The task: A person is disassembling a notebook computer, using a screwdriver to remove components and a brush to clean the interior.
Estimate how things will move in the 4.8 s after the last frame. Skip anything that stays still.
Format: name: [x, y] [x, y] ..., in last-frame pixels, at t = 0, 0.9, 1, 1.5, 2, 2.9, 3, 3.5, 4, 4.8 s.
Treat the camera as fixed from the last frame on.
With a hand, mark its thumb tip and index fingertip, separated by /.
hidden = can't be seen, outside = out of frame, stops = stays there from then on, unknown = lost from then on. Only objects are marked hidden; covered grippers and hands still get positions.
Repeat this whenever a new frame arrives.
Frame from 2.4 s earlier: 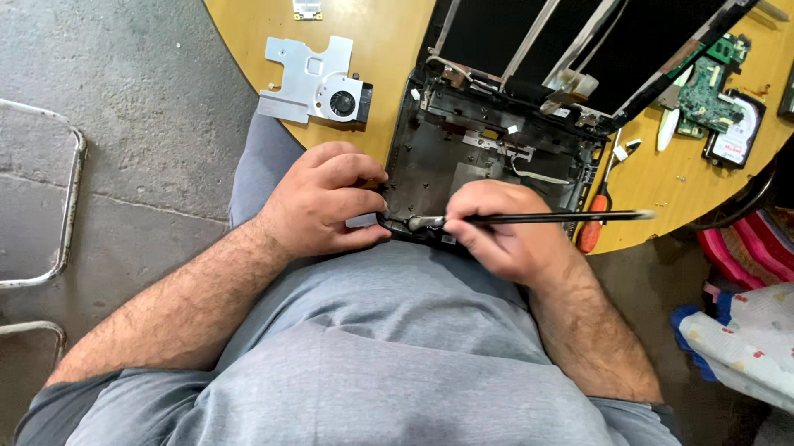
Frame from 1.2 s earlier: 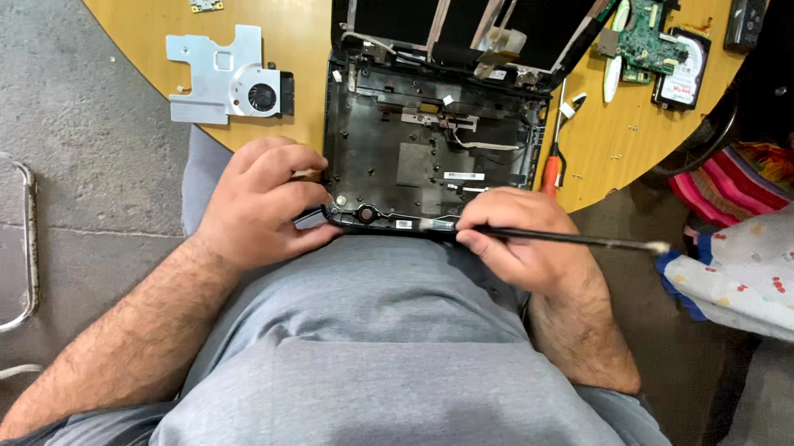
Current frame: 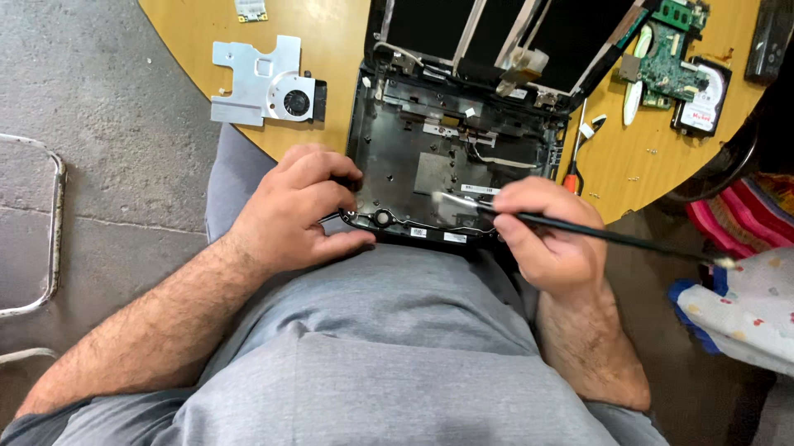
thin black-handled brush: [577, 229] [733, 206] [684, 222] [561, 159] [549, 171] stops
orange-handled screwdriver: [574, 166] [574, 166] [574, 166] [574, 166] [574, 166] [509, 257] [490, 249] [462, 237] [420, 243] [421, 250]
open black laptop chassis: [462, 121] [462, 117] [460, 111] [459, 102] [461, 104] [454, 108] stops
left hand: [380, 226]/[350, 206] [371, 226]/[342, 209] [374, 228]/[334, 207] [370, 212]/[341, 198] [383, 202]/[366, 182] [375, 220]/[362, 196] [374, 220]/[362, 197] [374, 218]/[364, 197] [373, 220]/[365, 200] [371, 222]/[358, 201]
right hand: [494, 218]/[499, 209] [740, 236]/[669, 220] [702, 193]/[669, 209] [544, 190]/[555, 152] [552, 220]/[552, 208] [555, 294]/[653, 288] [535, 284]/[617, 278] [504, 269]/[570, 258] [466, 285]/[521, 297] [454, 290]/[481, 235]

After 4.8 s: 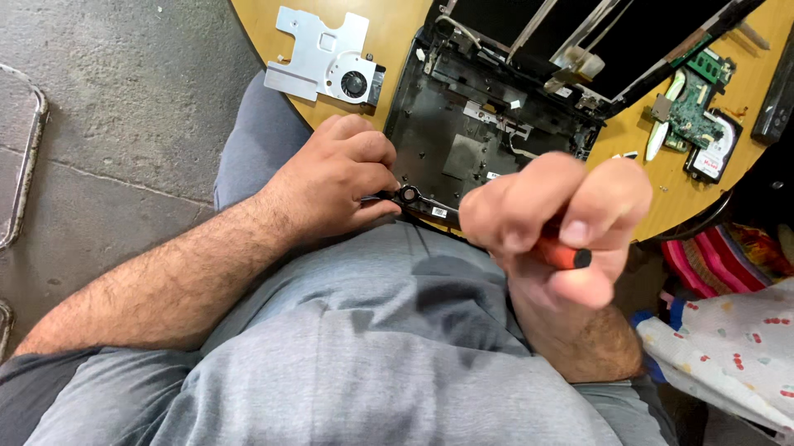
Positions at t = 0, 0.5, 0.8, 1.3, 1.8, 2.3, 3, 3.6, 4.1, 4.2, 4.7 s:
orange-handled screwdriver: [533, 245] [528, 227] [499, 205] [489, 195] [477, 191] [465, 205] [492, 215] [632, 264] [725, 98] [714, 63] [674, 80]
left hand: [403, 213]/[394, 191] [451, 206]/[453, 222] [465, 211]/[457, 210] [456, 203]/[458, 216] [455, 202]/[445, 210] [449, 200]/[444, 211] [422, 199]/[416, 191] [455, 160]/[440, 162] [456, 157]/[452, 159] [456, 155]/[452, 159] [460, 152]/[450, 154]
right hand: [550, 288]/[580, 240] [618, 312]/[584, 214] [517, 312]/[552, 193] [525, 225]/[575, 117] [501, 209]/[518, 146] [472, 219]/[469, 193] [463, 221]/[464, 206] [633, 254]/[626, 241] outside/[778, 41] [734, 17]/[715, 28] [706, 38]/[719, 67]

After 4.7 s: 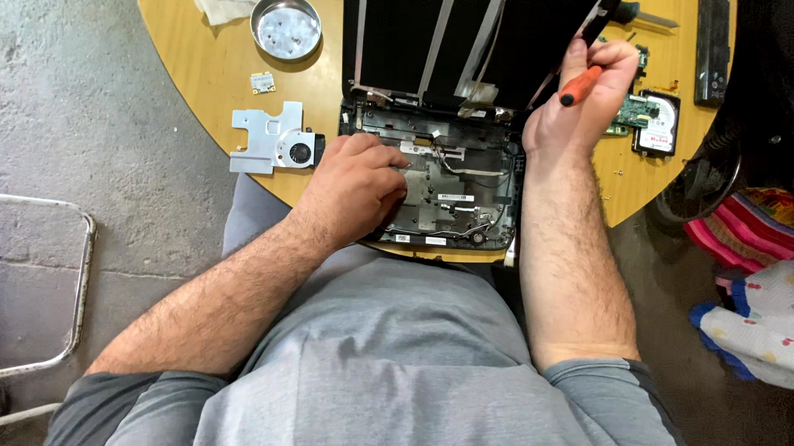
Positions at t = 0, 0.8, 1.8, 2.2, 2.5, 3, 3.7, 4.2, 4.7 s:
orange-handled screwdriver: [586, 81] [658, 118] [457, 240] [424, 237] [403, 236] [332, 233] [324, 218] stops
left hand: [404, 187]/[396, 191] [399, 196]/[400, 185] [356, 241]/[352, 222] [354, 238]/[346, 227] [356, 237]/[349, 228] [359, 223]/[359, 227] [356, 221]/[359, 222] [354, 224]/[357, 226] [367, 226]/[367, 227]
right hand: [577, 46]/[596, 65] [672, 79]/[648, 71] [437, 235]/[444, 218] [399, 234]/[404, 219] [372, 229]/[381, 225] [365, 247]/[370, 185] [338, 235]/[354, 205] [390, 264]/[360, 182] [354, 232]/[337, 191]

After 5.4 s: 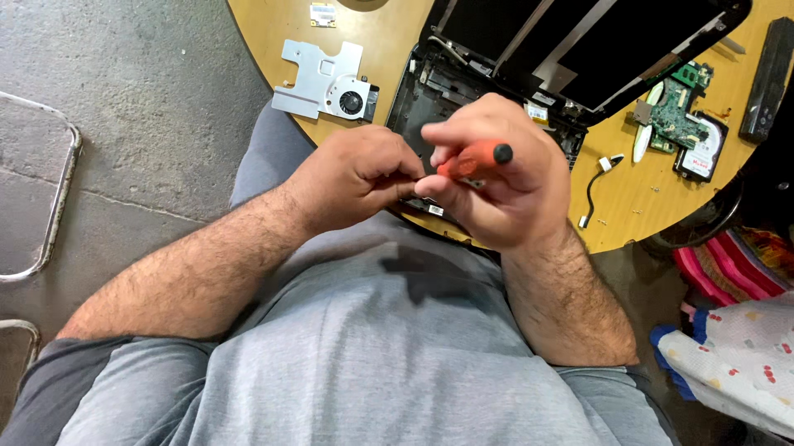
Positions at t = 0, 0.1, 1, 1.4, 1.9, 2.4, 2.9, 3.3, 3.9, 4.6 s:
orange-handled screwdriver: [450, 168] [446, 166] [447, 174] [463, 176] [498, 180] [713, 264] [500, 182] [469, 179] [478, 178] [489, 174]
small round laptop speaker: [409, 194] [409, 194] [409, 194] [409, 194] [409, 194] [409, 194] [409, 194] [409, 194] [431, 203] [437, 203]
left hand: [426, 191]/[415, 185] [420, 182]/[413, 181] [424, 189]/[414, 182] [397, 199]/[396, 187] [412, 181]/[403, 183] [430, 161]/[427, 161] [410, 211]/[416, 183] [411, 209]/[407, 188] [416, 227]/[420, 211] [395, 217]/[398, 199]
right hand: [416, 184]/[428, 144] [419, 185]/[436, 123] [413, 191]/[422, 164] [430, 186]/[438, 150] [464, 190]/[483, 156] [690, 337]/[703, 311] [450, 214]/[468, 222] [436, 203]/[450, 206] [432, 212]/[453, 206] [444, 206]/[460, 201]

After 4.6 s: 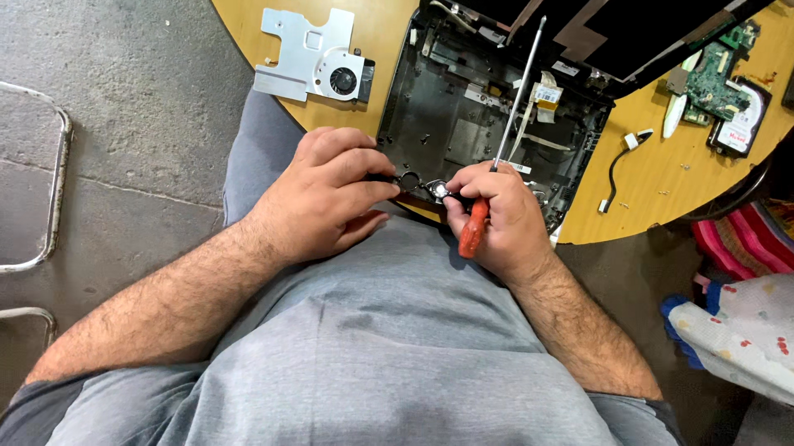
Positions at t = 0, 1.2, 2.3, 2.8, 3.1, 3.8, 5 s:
orange-handled screwdriver: [498, 159] [531, 168] [737, 310] [702, 288] [690, 277] [690, 290] [738, 279]
left hand: [392, 211]/[395, 191] [413, 196]/[400, 182] [528, 223]/[527, 200] [506, 194]/[509, 201] [511, 211]/[508, 209] [511, 214]/[506, 209] [572, 234]/[567, 238]
right hand: [447, 195]/[464, 191] [461, 203]/[484, 206] [757, 335]/outside [688, 303]/outside [675, 291]/outside [718, 332]/outside outside/[786, 266]

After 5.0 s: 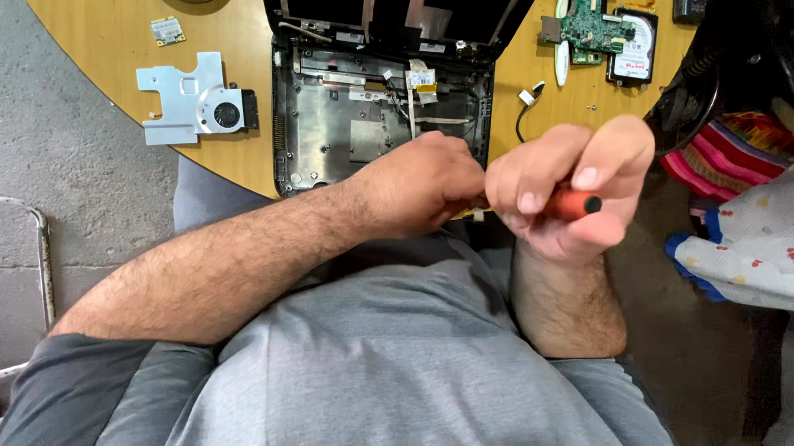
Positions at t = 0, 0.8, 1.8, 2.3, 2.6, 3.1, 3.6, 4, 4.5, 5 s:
orange-handled screwdriver: [552, 202] [529, 197] [524, 194] [523, 199] [532, 197] [537, 200] [617, 224] [614, 217] [610, 219] [545, 227]
left hand: [472, 200]/[468, 206] [492, 202]/[483, 204] [490, 203]/[484, 201] [494, 203]/[480, 193] [455, 210]/[457, 186] [454, 197]/[449, 189] [436, 154]/[446, 165] [441, 148]/[445, 156] [429, 158]/[430, 160] [422, 210]/[410, 199]
right hand: [619, 240]/[595, 179] [556, 210]/[606, 166] [518, 194]/[528, 157] [484, 203]/[499, 185] [498, 196]/[515, 161] [508, 199]/[520, 170] [577, 209]/[592, 199] [583, 209]/[606, 196] [578, 208]/[599, 203] [515, 224]/[577, 190]

